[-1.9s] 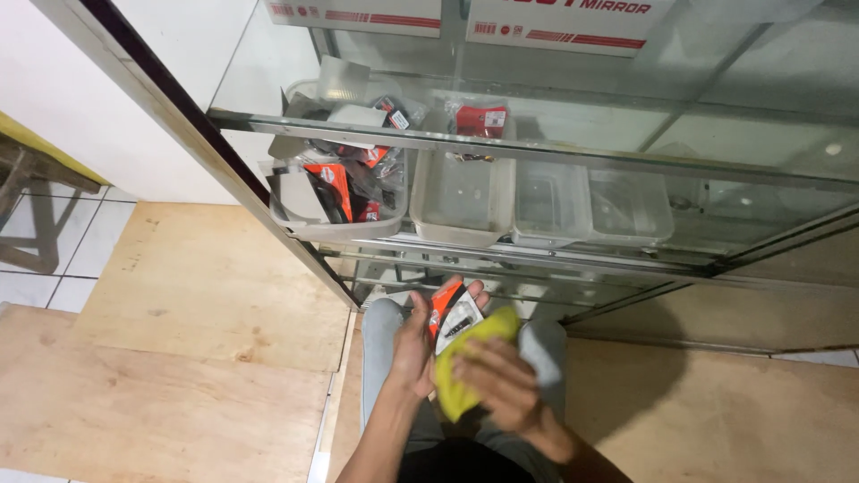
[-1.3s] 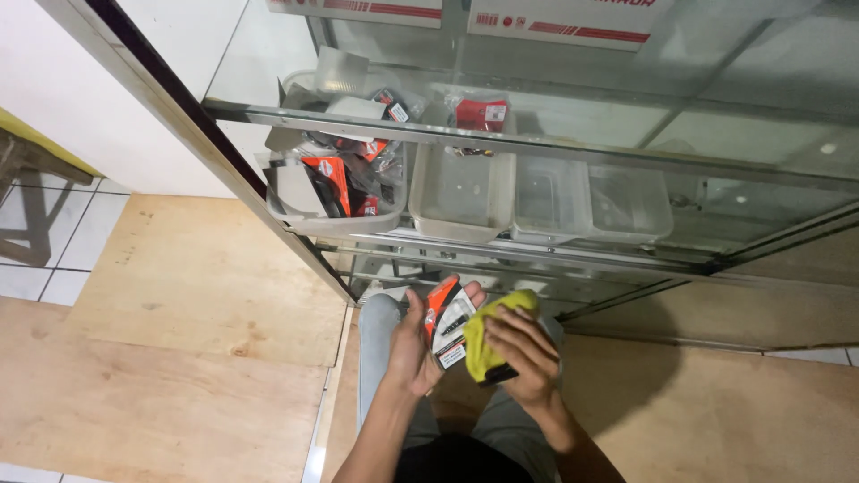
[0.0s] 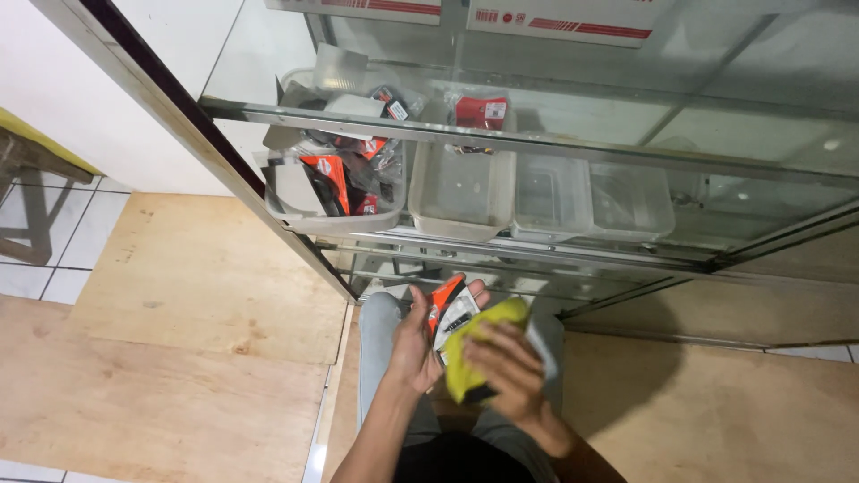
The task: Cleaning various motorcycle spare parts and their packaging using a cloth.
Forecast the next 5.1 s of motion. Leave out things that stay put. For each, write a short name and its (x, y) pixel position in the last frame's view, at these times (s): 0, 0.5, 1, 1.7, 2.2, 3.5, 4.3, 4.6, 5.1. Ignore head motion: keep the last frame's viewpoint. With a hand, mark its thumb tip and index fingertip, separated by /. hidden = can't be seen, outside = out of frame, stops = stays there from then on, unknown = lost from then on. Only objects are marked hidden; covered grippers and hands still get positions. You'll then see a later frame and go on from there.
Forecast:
yellow cloth with black trim: (481, 349) (465, 357) (479, 345) (470, 357) (488, 346) (492, 340) (490, 343) (495, 339) (476, 364)
left hand: (411, 288)/(466, 280) (432, 301)/(449, 302) (427, 299)/(445, 303) (438, 302)/(451, 307) (438, 305)/(455, 314) (435, 315)/(468, 322) (433, 302)/(452, 296) (424, 303)/(449, 273) (420, 305)/(458, 270)
right hand: (458, 368)/(462, 355) (447, 381)/(446, 374) (469, 354)/(464, 353) (454, 380)/(450, 377) (475, 365)/(476, 360) (464, 349)/(467, 333) (479, 354)/(483, 337) (479, 342)/(489, 334) (457, 376)/(462, 363)

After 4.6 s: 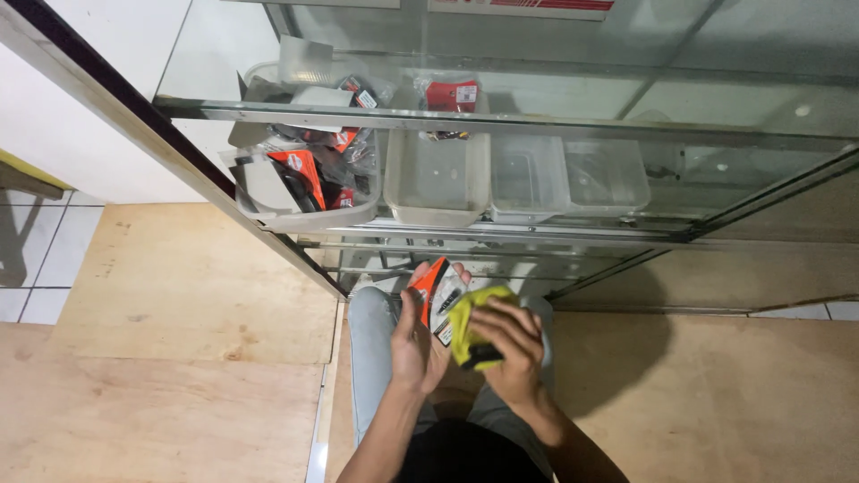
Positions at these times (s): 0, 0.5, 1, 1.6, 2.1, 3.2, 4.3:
orange and white spare part packet: (442, 301) (450, 298) (446, 299) (443, 298) (430, 290) hidden (419, 292)
yellow cloth with black trim: (479, 326) (460, 352) (463, 344) (473, 341) (437, 345) (436, 328) (454, 322)
left hand: (404, 294)/(428, 263) (400, 297)/(436, 259) (388, 293)/(434, 260) (390, 295)/(433, 260) (367, 301)/(415, 257) (400, 311)/(444, 297) (376, 291)/(402, 254)
right hand: (463, 330)/(473, 322) (442, 366)/(446, 352) (451, 363)/(445, 355) (452, 352)/(455, 342) (421, 370)/(440, 323) (439, 314)/(442, 293) (455, 338)/(439, 322)

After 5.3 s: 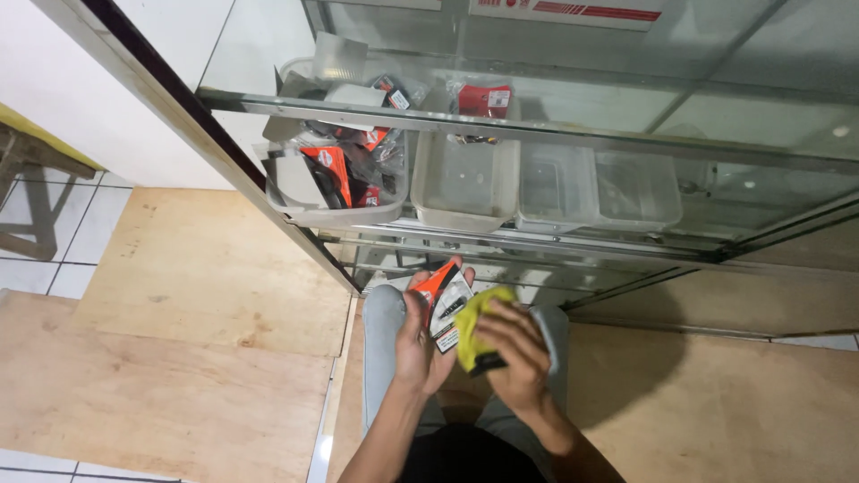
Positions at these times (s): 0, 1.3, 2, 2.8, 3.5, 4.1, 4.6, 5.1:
yellow cloth with black trim: (482, 329) (469, 349) (477, 334) (457, 359) (466, 355) (482, 334) (499, 327) (467, 352)
left hand: (407, 296)/(427, 278) (411, 299)/(436, 276) (440, 310)/(459, 280) (399, 299)/(424, 272) (408, 298)/(435, 275) (412, 300)/(430, 279) (413, 299)/(444, 271) (415, 290)/(448, 265)
right hand: (472, 335)/(476, 330) (465, 375)/(461, 357) (462, 343)/(465, 334) (459, 377)/(449, 349) (451, 370)/(448, 362) (473, 339)/(476, 333) (486, 331)/(489, 323) (456, 376)/(449, 363)

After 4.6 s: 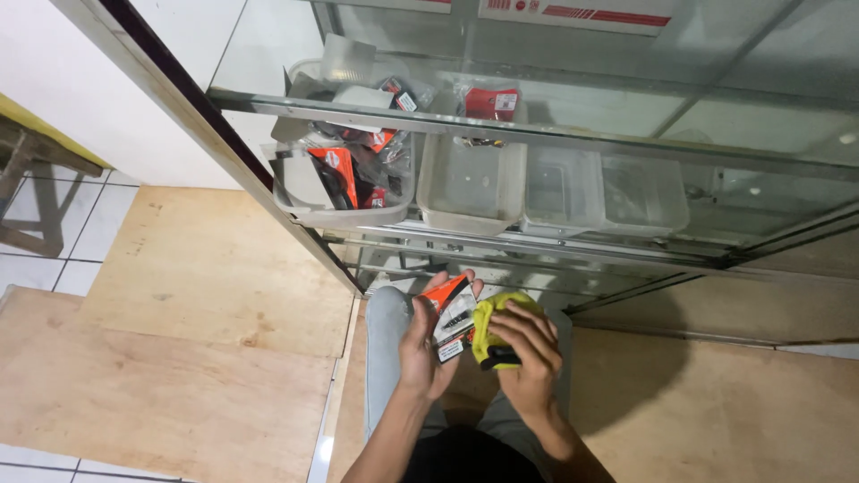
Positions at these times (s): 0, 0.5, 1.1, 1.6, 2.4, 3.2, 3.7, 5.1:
yellow cloth with black trim: (501, 330) (469, 355) (492, 336) (497, 336) (500, 341) (484, 323) (465, 357) (466, 356)
left hand: (415, 301)/(446, 273) (417, 292)/(450, 267) (420, 295)/(458, 272) (425, 292)/(461, 273) (435, 299)/(455, 316) (427, 301)/(472, 330) (417, 287)/(461, 274) (418, 298)/(447, 271)
right hand: (488, 334)/(490, 326) (457, 379)/(451, 365) (476, 343)/(484, 338) (476, 353)/(481, 344) (484, 361)/(492, 357) (477, 334)/(471, 323) (443, 381)/(444, 354) (449, 382)/(445, 373)

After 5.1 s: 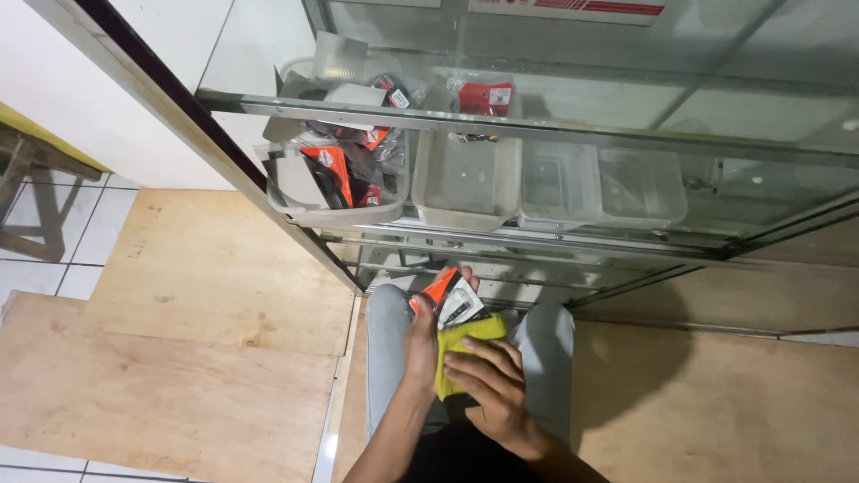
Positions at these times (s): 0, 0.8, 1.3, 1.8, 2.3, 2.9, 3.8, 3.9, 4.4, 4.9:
orange and white spare part packet: (452, 303) (450, 304) (450, 303) (452, 311) (460, 348) (436, 309) (451, 309) (451, 307) (459, 306) (457, 311)
yellow cloth with black trim: (466, 354) (473, 344) (465, 353) (464, 353) (490, 323) (464, 350) (490, 344) (510, 337) (489, 332) (499, 326)
left hand: (417, 296)/(446, 269) (419, 295)/(446, 268) (420, 294)/(445, 269) (418, 294)/(466, 284) (446, 305)/(461, 318) (408, 291)/(447, 282) (424, 295)/(460, 280) (422, 295)/(453, 282) (431, 296)/(468, 285) (427, 296)/(464, 283)
right hand: (449, 380)/(445, 372) (454, 367)/(454, 353) (445, 369)/(443, 363) (451, 381)/(449, 376) (474, 334)/(476, 328) (459, 365)/(447, 355) (472, 359)/(479, 347) (504, 343)/(510, 328) (480, 337)/(484, 334) (489, 325)/(492, 325)

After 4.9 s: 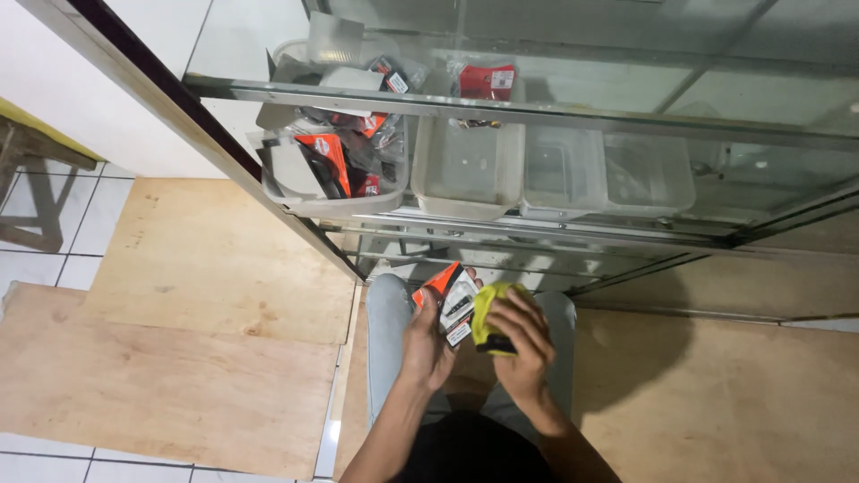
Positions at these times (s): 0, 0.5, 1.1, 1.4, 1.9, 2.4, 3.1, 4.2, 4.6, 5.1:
orange and white spare part packet: (454, 305) (456, 307) (444, 313) (448, 316) (457, 312) (457, 295) (468, 144) (472, 108) (475, 110) (483, 111)
yellow cloth with black trim: (497, 318) (502, 300) (476, 327) (477, 319) (491, 327) (507, 319) (515, 359) stops
left hand: (422, 290)/(460, 276) (424, 296)/(451, 289) (439, 308)/(449, 294) (430, 303)/(474, 295) (441, 296)/(461, 292) (428, 283)/(451, 256) (435, 129)/(438, 126) (465, 100)/(463, 81) (456, 96)/(463, 81) (439, 140)/(429, 126)
right hand: (486, 318)/(489, 318) (505, 313)/(500, 294) (469, 337)/(458, 323) (479, 323)/(478, 300) (497, 325)/(492, 299) (488, 331)/(489, 322) (517, 375)/(519, 353) (527, 372)/(525, 351) (526, 371)/(525, 351) (521, 375)/(520, 352)

